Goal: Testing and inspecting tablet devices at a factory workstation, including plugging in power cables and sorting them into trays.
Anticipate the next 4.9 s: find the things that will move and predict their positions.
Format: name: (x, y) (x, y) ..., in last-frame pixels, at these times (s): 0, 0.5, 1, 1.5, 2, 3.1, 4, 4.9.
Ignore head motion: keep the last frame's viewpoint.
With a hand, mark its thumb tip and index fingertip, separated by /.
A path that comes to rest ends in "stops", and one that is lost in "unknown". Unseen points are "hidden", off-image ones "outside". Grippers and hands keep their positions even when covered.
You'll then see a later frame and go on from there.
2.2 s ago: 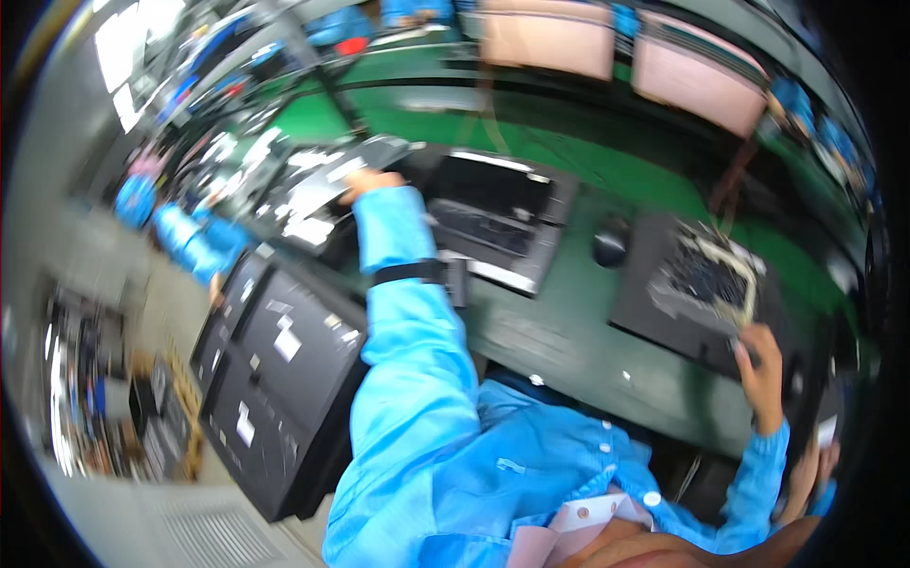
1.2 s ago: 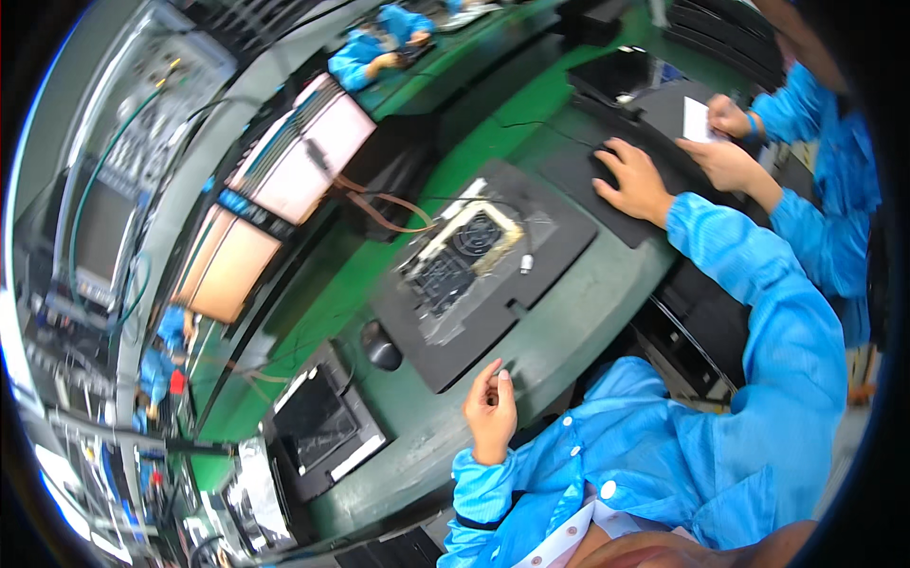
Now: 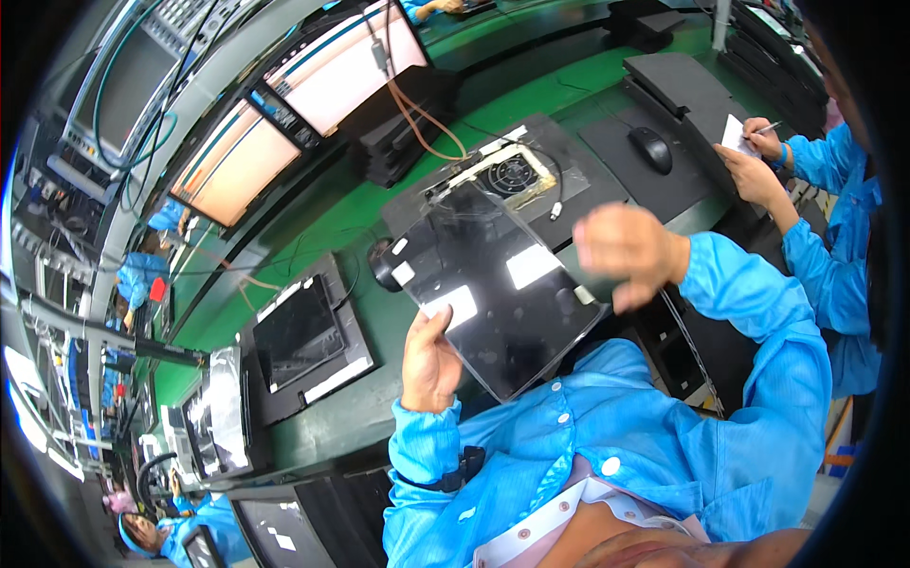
black tablet with protective film: (495, 291) (480, 398) (489, 394) (493, 395) (498, 393) (512, 182) (509, 195) (506, 193)
black cable with white plug: (553, 165) (556, 229) (512, 229) (509, 225) (510, 218) (568, 119) stops
left hand: (438, 300)/(443, 277) (433, 430)/(435, 412) (444, 424)/(447, 415) (447, 424)/(449, 419) (458, 417)/(458, 414) (507, 269)/(437, 212) (499, 255)/(455, 226) (502, 248)/(458, 222)
right hand: (601, 280)/(580, 252) (541, 317)/(524, 308) (520, 335)/(507, 329) (527, 337)/(512, 334) (529, 338)/(525, 332) (580, 152)/(570, 157) (587, 201)/(576, 176) (589, 198)/(582, 173)

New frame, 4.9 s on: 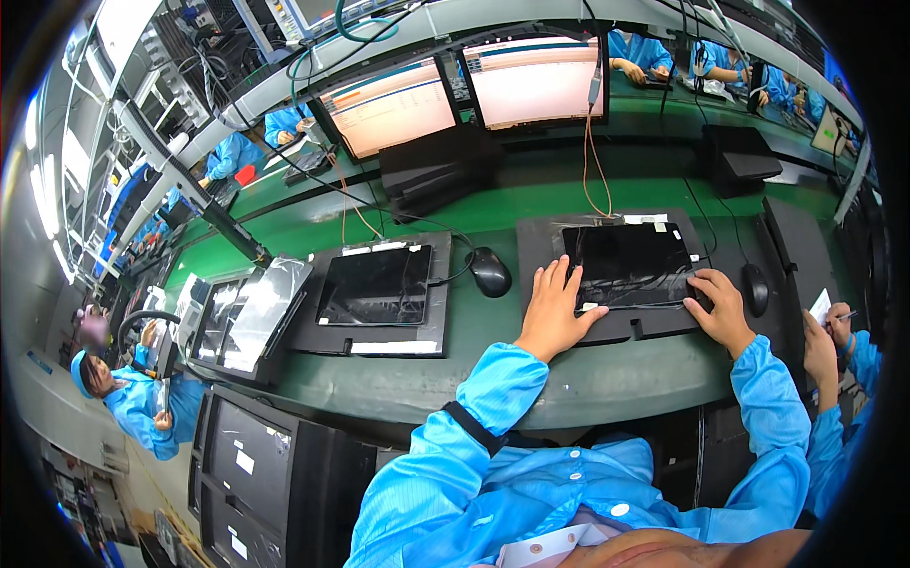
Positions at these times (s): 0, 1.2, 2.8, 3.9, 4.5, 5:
black tablet with protective film: (375, 285) (375, 285) (375, 285) (374, 290) (273, 290) (272, 303)
black cable with black plug: (462, 239) (462, 239) (462, 239) (438, 231) (446, 218) (446, 218)
left hand: (601, 311)/(576, 268) (601, 312)/(575, 267) (597, 315)/(574, 267) (367, 320)/(373, 313) (278, 281)/(282, 275) (260, 290)/(285, 282)
right hand: (689, 306)/(694, 281) (749, 295)/(757, 269) (747, 296)/(756, 270) (443, 284)/(448, 273) (490, 296)/(480, 267) (480, 280)/(482, 242)

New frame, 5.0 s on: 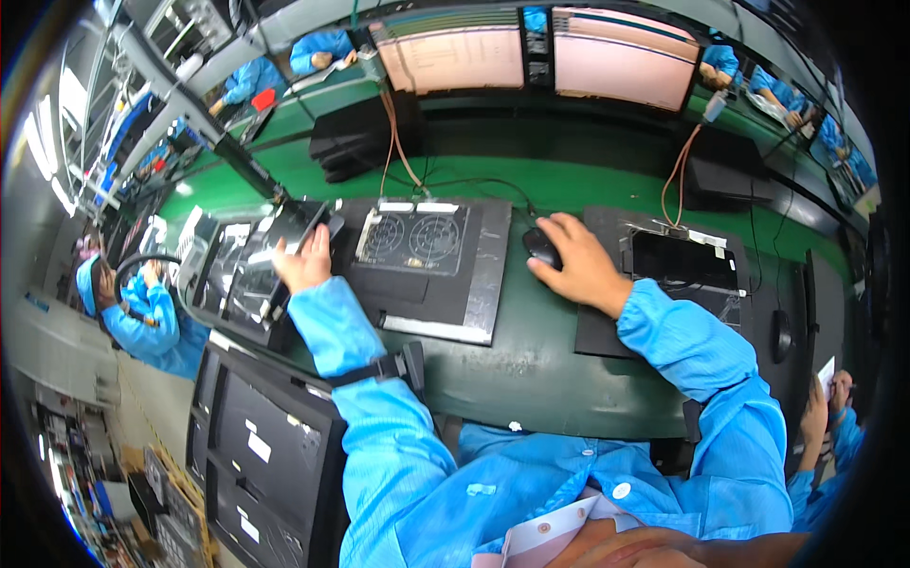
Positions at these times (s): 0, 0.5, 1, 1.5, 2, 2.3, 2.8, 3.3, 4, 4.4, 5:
black tablet with protective film: (289, 251) (285, 270) stops
black wired mouse: (542, 248) (539, 249) (540, 249) (543, 248) (549, 248) (547, 249) (547, 250) (551, 254) (557, 261) stops
left hand: (276, 237)/(304, 228) (510, 337)/(477, 302) (491, 334)/(472, 305) unknown
right hand: (536, 264)/(544, 222) (532, 269)/(532, 235) (534, 266)/(535, 235) (535, 263)/(536, 232) (540, 264)/(541, 237) (539, 264)/(541, 237) (539, 265)/(542, 239) (524, 275)/(530, 241) (710, 513)/(715, 506) (640, 450)/(642, 434) (569, 387)/(568, 381)

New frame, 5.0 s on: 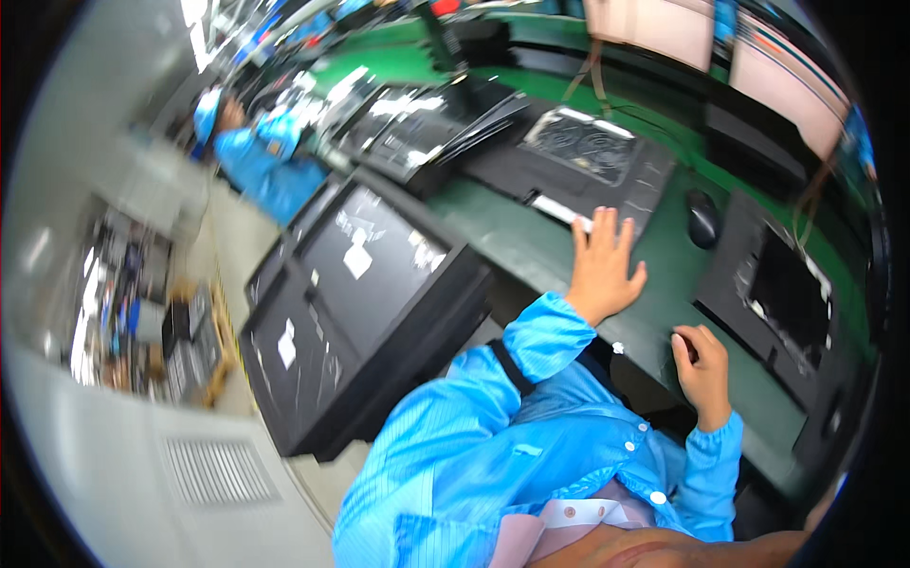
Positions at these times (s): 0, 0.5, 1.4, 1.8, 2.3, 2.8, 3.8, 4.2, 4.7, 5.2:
left hand: (639, 265)/(626, 217) (618, 258)/(611, 213) (626, 259)/(615, 217) (629, 268)/(623, 226) (608, 265)/(613, 224) (592, 251)/(599, 223) (598, 252)/(603, 219) (600, 254)/(605, 220) (591, 264)/(601, 227) (584, 274)/(596, 235)
right hand: (673, 340)/(674, 335) (658, 339)/(658, 335) (662, 337)/(664, 335) (675, 340)/(676, 341) (672, 339)/(676, 339) (662, 337)/(667, 336) stops

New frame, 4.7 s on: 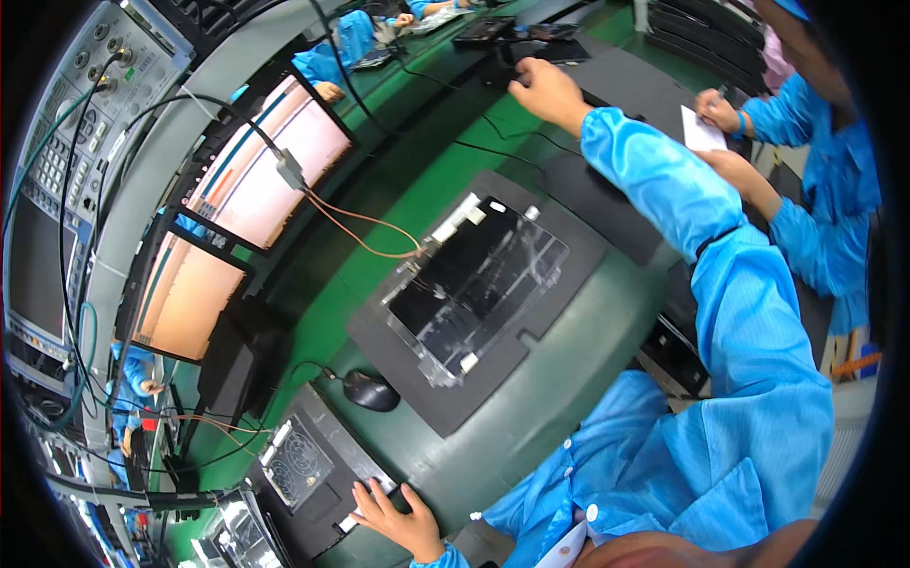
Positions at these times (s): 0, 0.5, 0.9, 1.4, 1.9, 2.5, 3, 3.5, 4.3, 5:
black tablet with protective film: (529, 57) (525, 61) (500, 69) (488, 33) (598, 110) (357, 552) (353, 507) (337, 496) (340, 496) (314, 479)
black cable with black plug: (301, 365) (301, 365) (301, 365) (301, 365) (301, 365) (301, 365) (290, 340) (306, 429) (312, 404) (319, 385)
left hand: (402, 490)/(369, 479) (409, 506)/(374, 492) (414, 503)/(379, 491) (417, 487)/(383, 481) (539, 448)/(495, 418) (400, 535)/(388, 528) (377, 524)/(371, 504) (356, 524)/(350, 509) (357, 522)/(349, 507) (313, 480)/(314, 461)
right hand: (510, 84)/(521, 69) (502, 99)/(514, 78) (496, 87)/(490, 68) (504, 28)/(501, 23) (658, 96)/(657, 80) (354, 477)/(348, 471) (342, 348)/(335, 350) (371, 474)/(354, 471) (382, 466)/(367, 463) (380, 458)/(338, 436)

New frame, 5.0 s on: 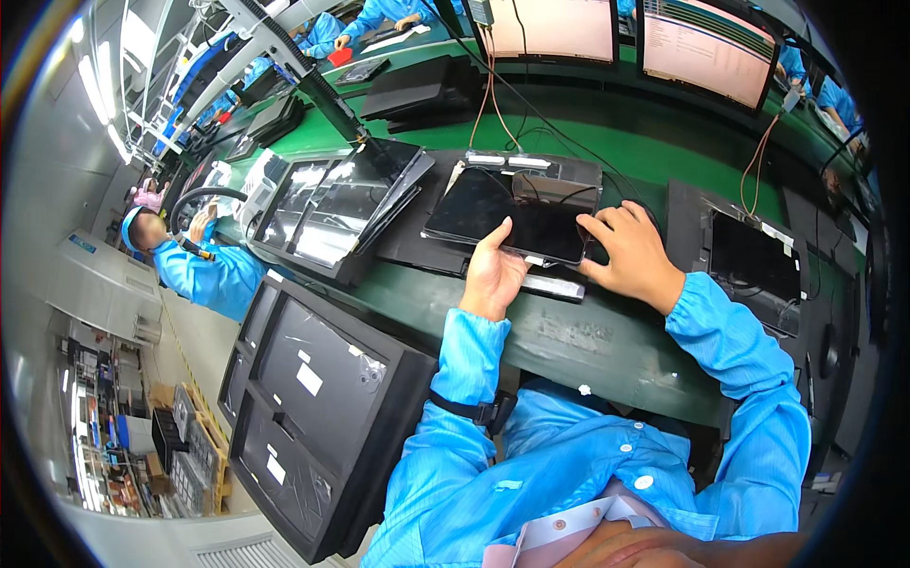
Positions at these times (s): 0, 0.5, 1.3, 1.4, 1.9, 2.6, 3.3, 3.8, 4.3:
black tablet with protective film: (754, 273) (754, 273) (754, 273) (754, 273) (754, 273) (754, 273) (760, 288) (389, 179) (374, 161)
black cable with white plug: (813, 274) (813, 274) (813, 274) (813, 274) (813, 274) (813, 274) (832, 256) (807, 287) (807, 287)
left hand: (506, 216)/(521, 207) (506, 256)/(479, 234) (701, 339)/(712, 326) (697, 339)/(709, 324) (690, 343)/(706, 334) (724, 302)/(728, 316) (755, 302)/(762, 301) (410, 180)/(414, 172) (369, 152)/(390, 153)
right hand: (581, 269)/(582, 219) (551, 271)/(565, 211) (838, 254)/(843, 252) (837, 230)/(843, 237) (837, 193)/(836, 196) unknown

